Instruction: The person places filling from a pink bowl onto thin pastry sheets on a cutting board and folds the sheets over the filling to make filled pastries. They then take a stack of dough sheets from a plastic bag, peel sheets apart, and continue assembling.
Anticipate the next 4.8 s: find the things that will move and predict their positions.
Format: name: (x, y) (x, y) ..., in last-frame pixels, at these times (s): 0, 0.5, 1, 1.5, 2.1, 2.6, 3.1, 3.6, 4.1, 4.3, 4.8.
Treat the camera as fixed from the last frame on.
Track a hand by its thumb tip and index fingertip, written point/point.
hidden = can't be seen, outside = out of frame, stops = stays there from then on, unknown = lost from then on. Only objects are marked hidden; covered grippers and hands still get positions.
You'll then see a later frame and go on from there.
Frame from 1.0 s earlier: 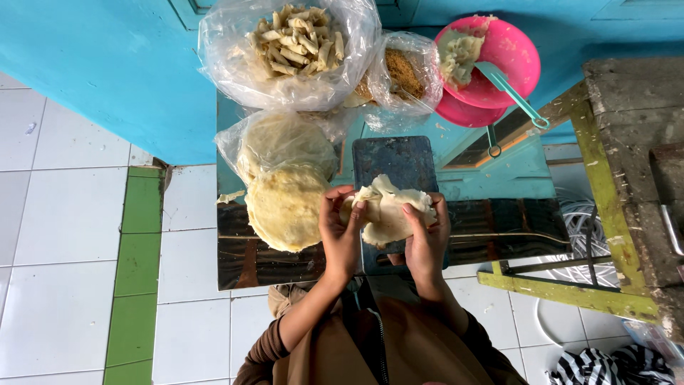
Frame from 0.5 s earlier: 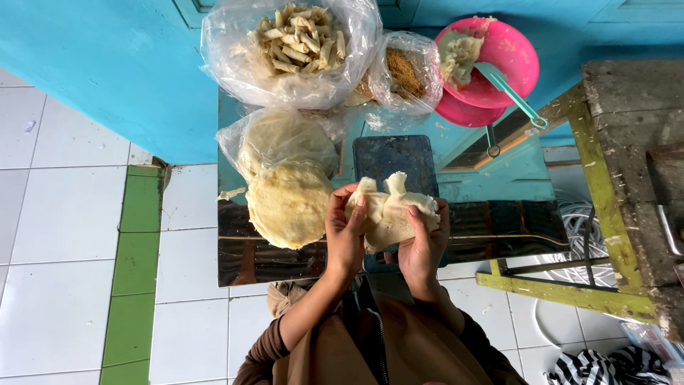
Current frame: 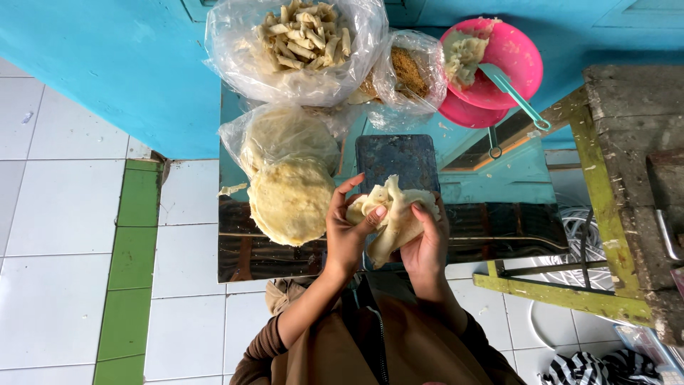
thin pale pastry sheet: (398, 217) (398, 215) (395, 216) (402, 209) (406, 206) (392, 200) (397, 210) (404, 205) (405, 203) (411, 194) (389, 174)
thin pale pastry sheet: (369, 207) (369, 205) (369, 205) (371, 205) (380, 213) (379, 223) (377, 233) (374, 240) (373, 241) (369, 240) (338, 221)
left hand: (383, 211)/(363, 177) (390, 215)/(361, 170) (386, 214)/(363, 168) (379, 212)/(367, 187) (382, 216)/(377, 207) (381, 215)/(375, 210) (381, 217)/(376, 216) (380, 219)/(376, 219) (380, 220)/(380, 223) (372, 220)/(375, 223) (344, 225)/(343, 212)
right hand: (420, 205)/(422, 197) (422, 202)/(422, 192) (417, 200)/(409, 190) (422, 201)/(432, 196) (425, 201)/(436, 196) (395, 198)/(407, 189) (396, 193)/(406, 182) (404, 193)/(414, 181) (408, 188)/(417, 173) (416, 175)/(425, 158) (396, 205)/(382, 193)

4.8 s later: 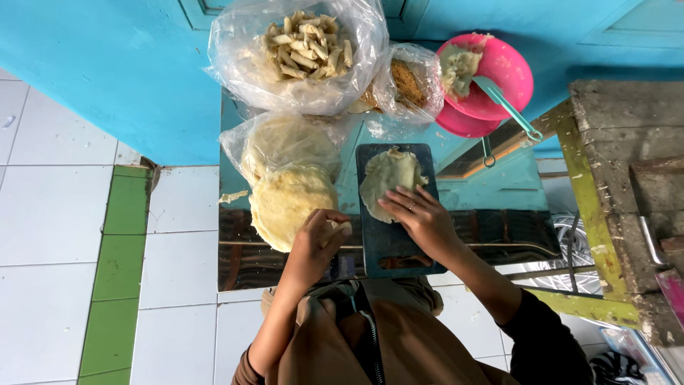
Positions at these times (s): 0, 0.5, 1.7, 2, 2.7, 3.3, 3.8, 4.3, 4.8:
thin pale pastry sheet: (390, 183) (424, 194) (409, 186) (409, 186) (409, 186) (409, 186) hidden hidden hidden
thin pale pastry sheet: (340, 229) hidden (384, 257) (392, 217) (384, 222) (412, 216) (404, 208) (404, 201) (401, 200)
left hand: (346, 233)/(345, 219) (387, 193)/(388, 184) (393, 234)/(402, 221) (391, 228)/(396, 197) (381, 217)/(383, 198) (373, 203)/(388, 187) (385, 183)/(387, 171) (384, 176)/(380, 142) (274, 213)/(248, 204)
right hand: (396, 213)/(383, 201) (433, 185)/(431, 178) (411, 233)/(410, 202) (397, 232)/(396, 219) (393, 235)/(388, 213) (423, 205)/(430, 193) (408, 178)/(409, 151) (409, 173)/(417, 146) (387, 200)/(394, 175)

